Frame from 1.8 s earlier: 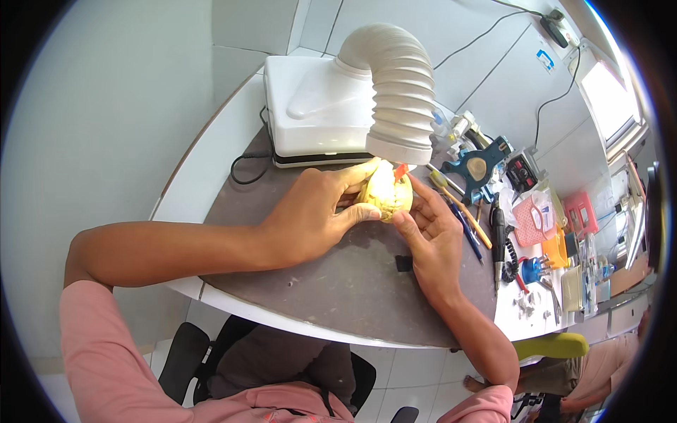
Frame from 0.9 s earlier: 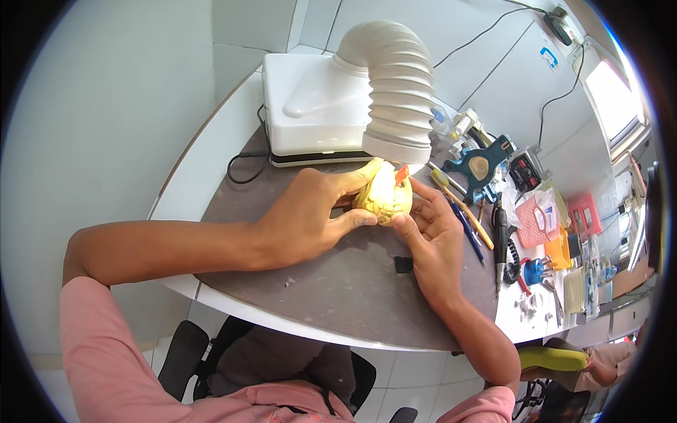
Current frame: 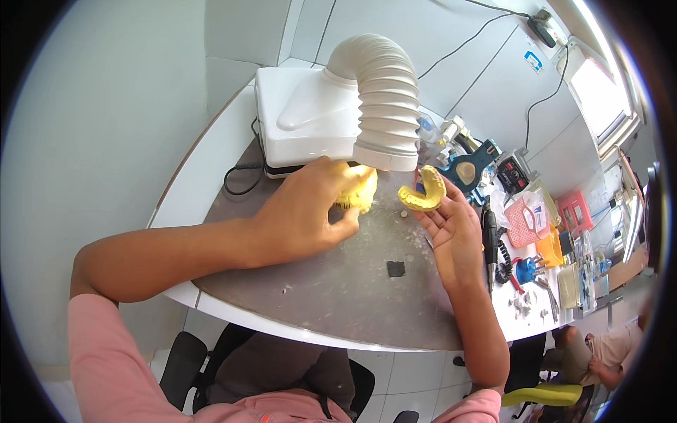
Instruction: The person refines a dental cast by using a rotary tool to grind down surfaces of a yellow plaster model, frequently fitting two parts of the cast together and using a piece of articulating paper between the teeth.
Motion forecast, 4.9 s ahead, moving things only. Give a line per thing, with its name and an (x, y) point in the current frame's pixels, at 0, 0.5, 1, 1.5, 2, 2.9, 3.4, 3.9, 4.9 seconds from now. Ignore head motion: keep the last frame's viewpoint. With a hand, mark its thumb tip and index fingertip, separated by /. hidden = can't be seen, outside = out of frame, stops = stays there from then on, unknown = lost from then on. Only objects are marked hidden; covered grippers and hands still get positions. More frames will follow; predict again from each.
yellow horseshoe-shaped plaster dental cast: (426, 192) (462, 185) (399, 232) (385, 243) (382, 244) (398, 243) stops
yellow plaster dental cast with thick base: (359, 190) (371, 202) (365, 204) (365, 204) (365, 204) (365, 204) (365, 204) (365, 204) hidden
black rotary handpiece with coiled cord: (490, 239) (490, 239) (490, 239) (490, 239) (490, 239) (491, 236) (539, 246) (472, 251) (445, 256)
tiny white dental crown: hidden hidden hidden (387, 220) (384, 219) (381, 212) (378, 210) (395, 197) (388, 206)
left hand: (351, 211)/(365, 168) (353, 216)/(388, 193) (374, 229)/(386, 196) (370, 229)/(379, 211) (374, 226)/(378, 215) (373, 218)/(380, 212) (375, 211)/(380, 212) (391, 194)/(393, 191) (382, 201)/(389, 196)
right hand: (446, 195)/(437, 177) (484, 195)/(467, 182) (423, 224)/(401, 203) (405, 236)/(391, 208) (401, 236)/(387, 216) (489, 253)/(504, 263) (544, 251)/(528, 258) (430, 223)/(428, 207) (408, 236)/(440, 221)

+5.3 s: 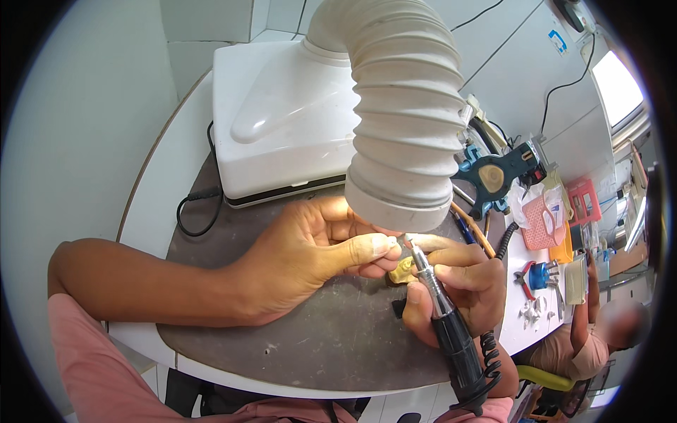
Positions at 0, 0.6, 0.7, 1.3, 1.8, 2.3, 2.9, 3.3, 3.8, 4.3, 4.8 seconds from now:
black rotary handpiece with coiled cord: (447, 323) (435, 319) (433, 319) (431, 319) (430, 317) (431, 319) (429, 318) (430, 317) stops
right hand: (393, 289)/(440, 265) (386, 288)/(430, 261) (386, 289)/(429, 261) (384, 290)/(426, 262) (384, 290)/(427, 261) (382, 295)/(426, 262) (381, 291)/(423, 264) (384, 292)/(423, 263) (385, 289)/(425, 260) (386, 286)/(421, 261) (381, 287)/(418, 265)

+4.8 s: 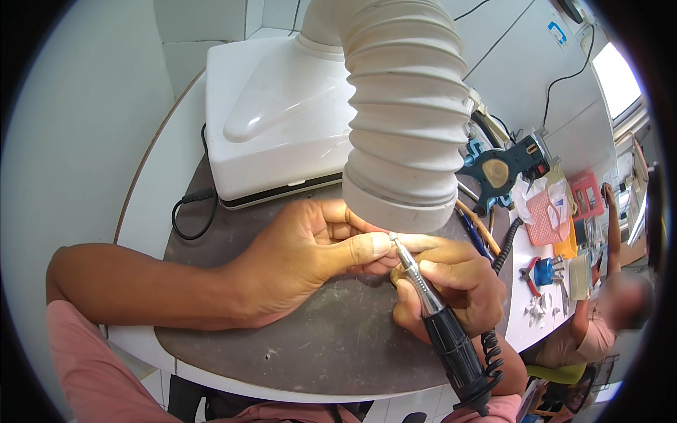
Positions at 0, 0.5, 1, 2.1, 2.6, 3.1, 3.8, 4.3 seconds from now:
black rotary handpiece with coiled cord: (441, 320) (442, 322) (443, 325) (449, 325) (446, 324) (576, 281) (517, 258) (510, 267)
right hand: (385, 288)/(423, 266) (391, 289)/(429, 264) (387, 294)/(428, 272) (390, 293)/(431, 269) (384, 291)/(424, 271) (562, 229)/(554, 220) (508, 270)/(522, 254) (497, 278)/(513, 264)

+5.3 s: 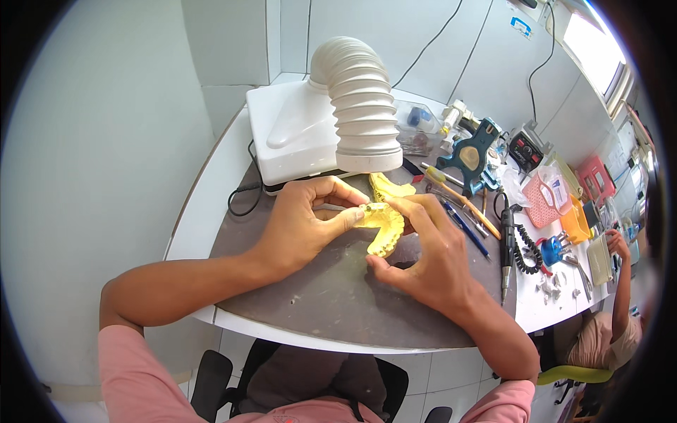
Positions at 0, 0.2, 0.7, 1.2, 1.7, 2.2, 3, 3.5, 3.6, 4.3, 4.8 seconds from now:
yellow horseshoe-shaped plaster dental cast: (385, 226) (387, 226) (386, 228) (386, 227) (384, 230) (387, 223) (360, 202) (360, 204) (361, 204) (365, 206) (368, 217)
yellow plaster dental cast with thick base: (389, 188) (389, 188) (389, 188) (389, 188) (389, 188) (389, 188) (391, 193) (414, 254) (414, 257) (408, 205) (395, 216)
left hand: (358, 214)/(361, 203) (363, 214)/(364, 202) (363, 216)/(365, 206) (359, 214)/(362, 198) (358, 214)/(361, 203) (352, 187)/(366, 192) (352, 200)/(359, 182) (354, 206)/(354, 184) unknown
right hand: (377, 259)/(393, 202) (378, 260)/(396, 204) (377, 263)/(395, 206) (377, 263)/(396, 205) (372, 263)/(394, 208) (392, 256)/(399, 199) (414, 205)/(388, 178) (413, 267)/(418, 237) (414, 275)/(420, 245) (400, 242)/(420, 177) (384, 252)/(405, 186)

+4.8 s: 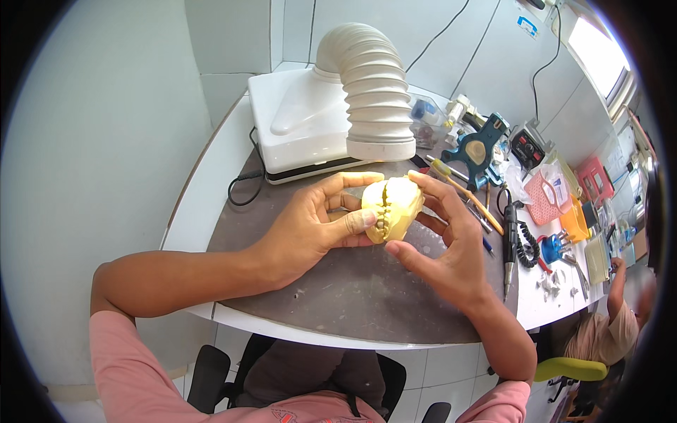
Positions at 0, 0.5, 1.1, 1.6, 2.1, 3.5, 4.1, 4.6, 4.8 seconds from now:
yellow horseshoe-shaped plaster dental cast: (374, 209) (376, 210) (382, 210) (379, 211) (381, 215) (370, 233) (375, 238) stops
yellow plaster dental cast with thick base: (402, 208) (403, 212) (409, 208) (407, 210) (408, 213) (373, 211) (377, 217) stops
blue and red articulating paper strip: (420, 163) (420, 163) (420, 163) (420, 163) (420, 163) (412, 157) (406, 209) (399, 230) (403, 230)
left hand: (375, 216)/(379, 181) (376, 216)/(378, 183) (379, 232)/(378, 188) (376, 232)/(374, 188) (380, 240)/(370, 197) (366, 247)/(394, 201) (376, 242)/(391, 207) (361, 233)/(378, 203) (357, 234)/(381, 200)
right hand: (391, 246)/(413, 178) (392, 252)/(414, 180) (406, 241)/(423, 185) (405, 242)/(418, 190) (407, 243)/(415, 194) (419, 167)/(423, 162) (420, 216)/(421, 204) (412, 229)/(407, 224) (417, 231)/(409, 225)

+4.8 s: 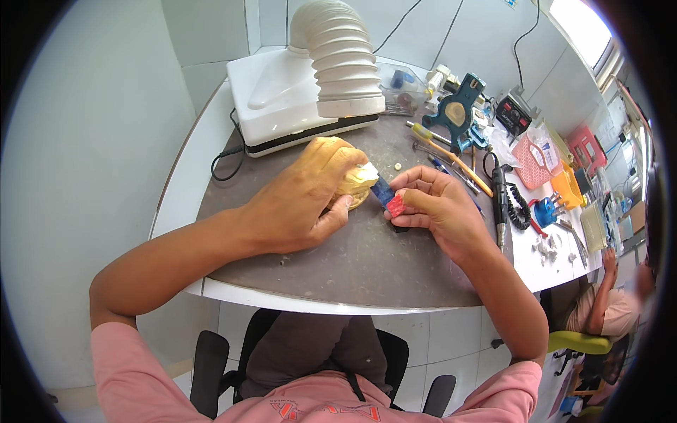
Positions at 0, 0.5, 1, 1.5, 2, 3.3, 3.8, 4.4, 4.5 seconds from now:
yellow horseshoe-shaped plaster dental cast: (357, 199) (357, 199) (335, 189) (343, 175) (340, 177) (350, 195) stops
yellow plaster dental cast with thick base: (358, 179) (352, 180) (348, 170) (370, 168) (366, 171) (352, 178) (353, 174) stops
blue and red articulating paper strip: (384, 192) (382, 202) (382, 212) (382, 212) (382, 212) (385, 181) (381, 184) (378, 188) (376, 188)
left hand: (338, 200)/(359, 164) (344, 219)/(368, 163) (348, 211)/(323, 120) (351, 194)/(351, 151) (350, 197)/(348, 155) (342, 200)/(361, 165) (338, 189)/(360, 161) stops
right hand: (399, 193)/(391, 188) (400, 192)/(396, 190) (368, 194)/(364, 160) (373, 196)/(384, 146) (373, 199)/(379, 146) (389, 183)/(394, 181) (384, 177)/(385, 180) (380, 178)/(379, 181) (379, 178)/(377, 182)

